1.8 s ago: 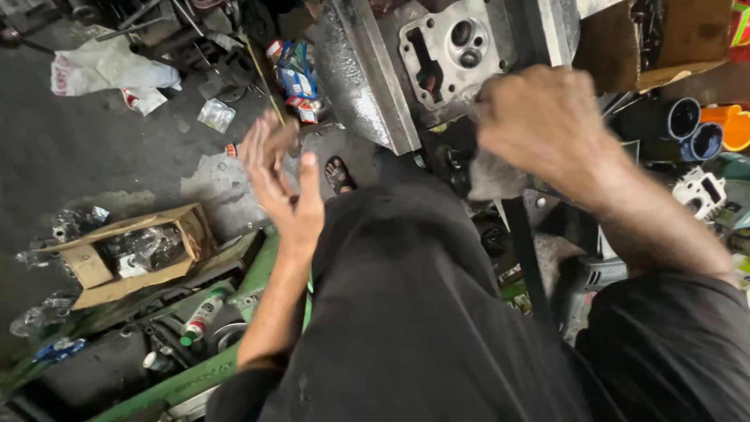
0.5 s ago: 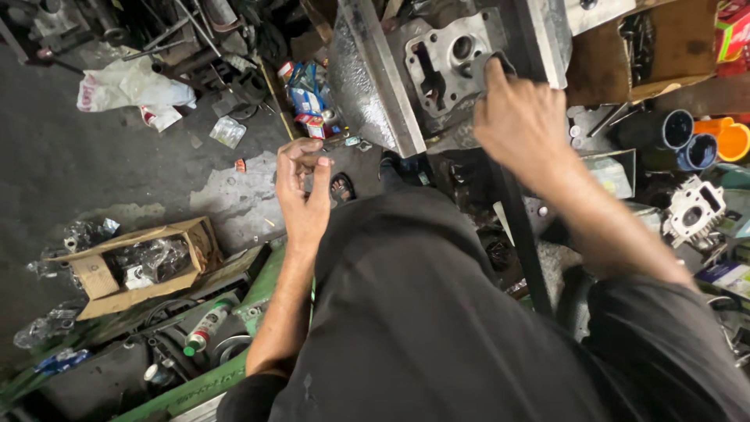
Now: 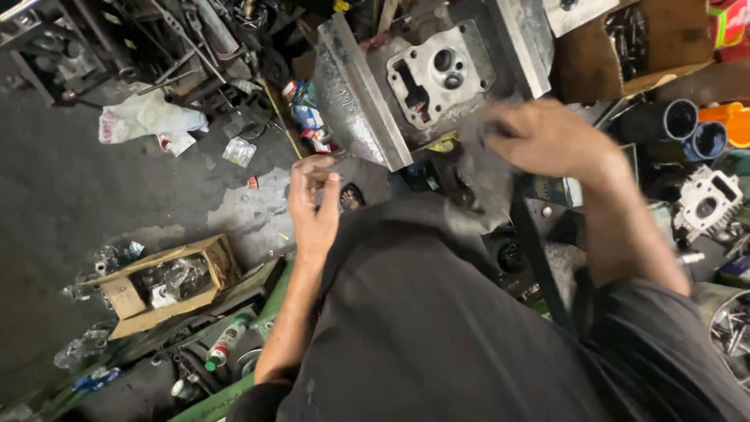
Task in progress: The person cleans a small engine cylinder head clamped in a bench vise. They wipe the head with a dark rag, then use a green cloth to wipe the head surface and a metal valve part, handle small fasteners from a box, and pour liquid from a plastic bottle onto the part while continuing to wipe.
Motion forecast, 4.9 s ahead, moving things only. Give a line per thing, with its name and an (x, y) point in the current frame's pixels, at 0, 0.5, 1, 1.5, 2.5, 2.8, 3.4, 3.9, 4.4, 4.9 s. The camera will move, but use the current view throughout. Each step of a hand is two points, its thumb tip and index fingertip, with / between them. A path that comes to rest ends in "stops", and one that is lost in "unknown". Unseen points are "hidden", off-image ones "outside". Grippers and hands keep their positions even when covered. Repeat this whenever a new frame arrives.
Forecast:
dark grey rag: (483, 173) (470, 185) (566, 111) (560, 118) stops
light green cloth: hidden hidden outside outside (535, 207) (473, 142) (464, 93) stops
left hand: (335, 176)/(327, 166) (320, 160)/(299, 143) (533, 27)/(529, 15) outside (402, 129)/(407, 120) (391, 118)/(395, 112) (416, 116)/(418, 115) (412, 116)/(413, 109) stops
right hand: (489, 140)/(477, 118) (521, 167)/(501, 154) (619, 130)/(613, 135) (567, 209)/(554, 200) (583, 238)/(559, 202) (462, 141)/(472, 108) (459, 129)/(460, 101) (461, 133)/(473, 102) (471, 130)/(485, 103) (484, 126)/(479, 104)

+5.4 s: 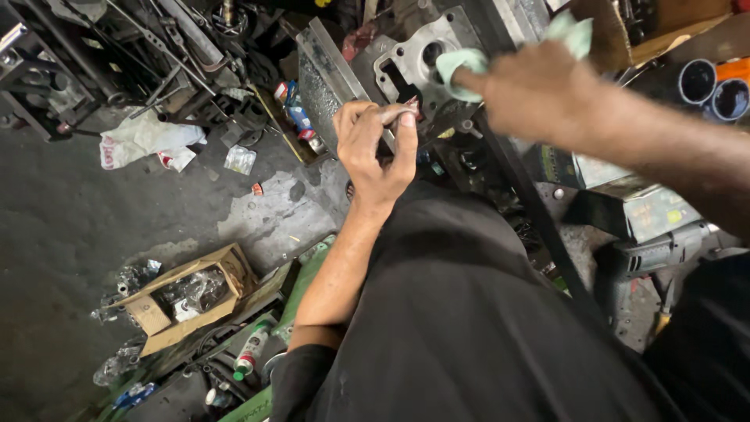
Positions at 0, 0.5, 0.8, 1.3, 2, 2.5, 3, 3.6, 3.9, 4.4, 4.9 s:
light green cloth: (466, 70) (495, 91) (434, 118) (462, 98) (459, 82) (470, 80) (475, 110) (472, 83) (467, 67) (461, 66) (506, 118)
left hand: (407, 116)/(406, 114) (410, 117)/(405, 116) (409, 119)/(408, 116) (391, 130)/(379, 97) (410, 121)/(391, 105) (409, 107)/(393, 96) (412, 103)/(398, 95) (428, 102)/(421, 88) (427, 100)/(418, 84) (425, 107)/(416, 96) (412, 109)/(404, 103)
right hand: (501, 102)/(477, 73) (481, 89)/(447, 77) (428, 90)/(424, 77) (471, 144)/(476, 106) (468, 113)/(465, 77) (476, 108)/(483, 56) (488, 113)/(441, 98) (517, 96)/(475, 87) (497, 98)/(473, 78) (492, 89)/(459, 71) (502, 104)/(489, 88)

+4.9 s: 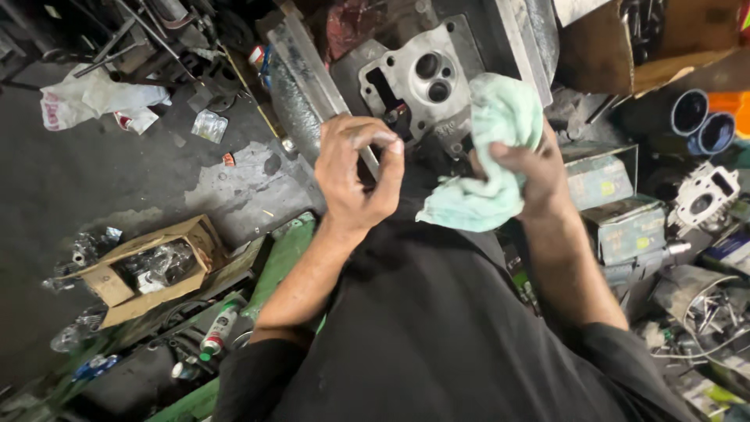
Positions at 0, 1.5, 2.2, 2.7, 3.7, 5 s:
light green cloth: (495, 152) (457, 115) (435, 144) (457, 116) (472, 120) (456, 100)
right hand: (492, 139)/(480, 115) (451, 159)/(462, 101) (449, 164)/(460, 144) (473, 156)/(475, 128) (471, 149)/(478, 120) (451, 154)/(458, 128)

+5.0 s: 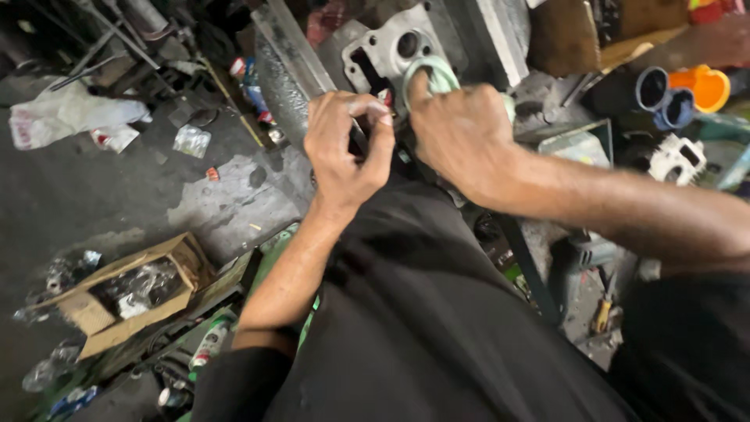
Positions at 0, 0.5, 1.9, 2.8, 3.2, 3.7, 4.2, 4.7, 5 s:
light green cloth: (436, 77) (443, 74) (577, 77) (560, 76) (587, 91) (414, 164) (331, 236) (405, 210) (411, 214)
metal engine valve: hidden hidden hidden hidden hidden hidden hidden (435, 211) (435, 195)
left hand: (382, 116)/(376, 112) (387, 118)/(382, 114) (263, 126)/(261, 112) (310, 182)/(284, 156) (300, 156)/(271, 132) (369, 161)/(324, 125) (307, 236)/(310, 218) (419, 217)/(412, 180) (417, 200)/(424, 187)
right hand: (435, 130)/(439, 105) (468, 122)/(447, 80) (553, 75)/(586, 57) (507, 86)/(538, 84) (517, 97)/(534, 78) (507, 182)/(495, 105) outside (452, 209)/(449, 193) (451, 220)/(458, 175)

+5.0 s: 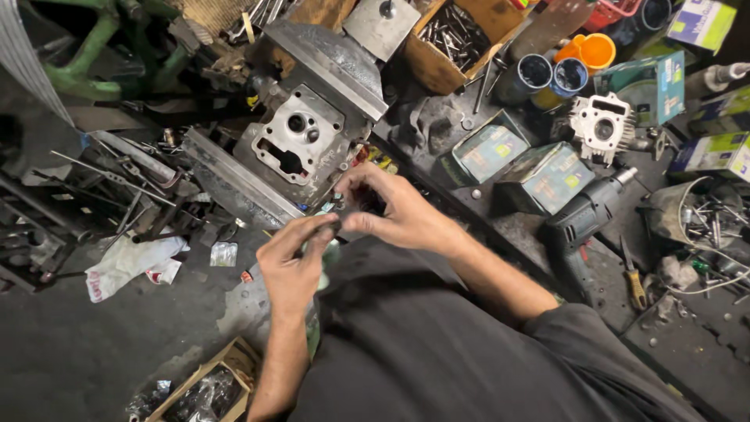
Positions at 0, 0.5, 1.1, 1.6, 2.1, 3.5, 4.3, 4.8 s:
light green cloth: (328, 240) (376, 238) (370, 193) (365, 183) (383, 167) (401, 169) (462, 195) (416, 169)
metal engine valve: (336, 218) hidden hidden (379, 183) (427, 210) (403, 159) (251, 185) (427, 176)
left hand: (331, 228)/(329, 216) (329, 211)/(326, 202) (326, 198)/(327, 197) (385, 214)/(382, 209) (423, 249)/(432, 245) (388, 218)/(406, 193) (262, 195)/(251, 176) (402, 194)/(393, 169)
right hand: (349, 233)/(344, 197) (438, 195)/(415, 206) (373, 170)/(344, 168) (389, 213)/(400, 193) (397, 165)/(397, 151) (405, 209)/(400, 150) (474, 226)/(461, 191) (389, 204)/(390, 151)

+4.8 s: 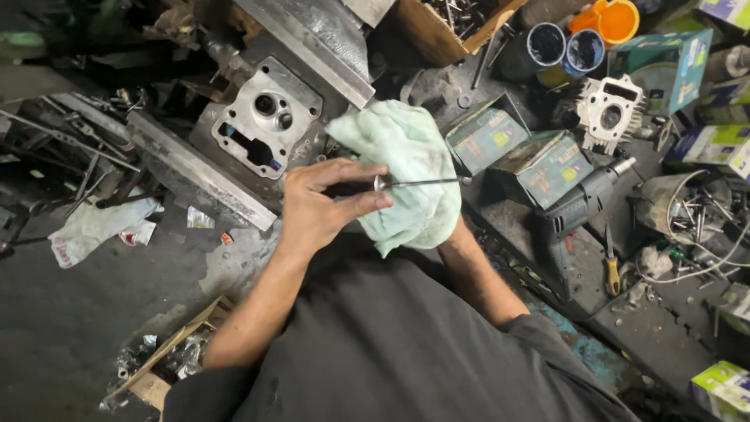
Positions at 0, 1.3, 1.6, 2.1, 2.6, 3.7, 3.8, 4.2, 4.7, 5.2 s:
light green cloth: (404, 170) (413, 178) (471, 169) (447, 180) (433, 214) (534, 147) (539, 147) (472, 176) (423, 203) (425, 175)
metal engine valve: (416, 182) (448, 173) (399, 181) (465, 176) (468, 191) (572, 109) (594, 105) (488, 128) (399, 164) (410, 201)
left hand: (388, 200)/(378, 171) (411, 199)/(402, 178) (397, 191)/(385, 167) (432, 201)/(416, 178) (448, 202)/(450, 145) (457, 190)/(468, 160) (454, 198)/(462, 170) (419, 231)/(384, 223) (404, 197)/(400, 205) (406, 235)/(410, 248)
right hand: (372, 207)/(375, 147) (431, 174)/(399, 163) (492, 139)/(462, 115) (455, 162)/(435, 142) (442, 172)/(426, 147) (502, 141)/(495, 108) (526, 140)/(520, 105) (463, 175)/(444, 146) (406, 192)/(392, 168) (423, 170)/(418, 145)

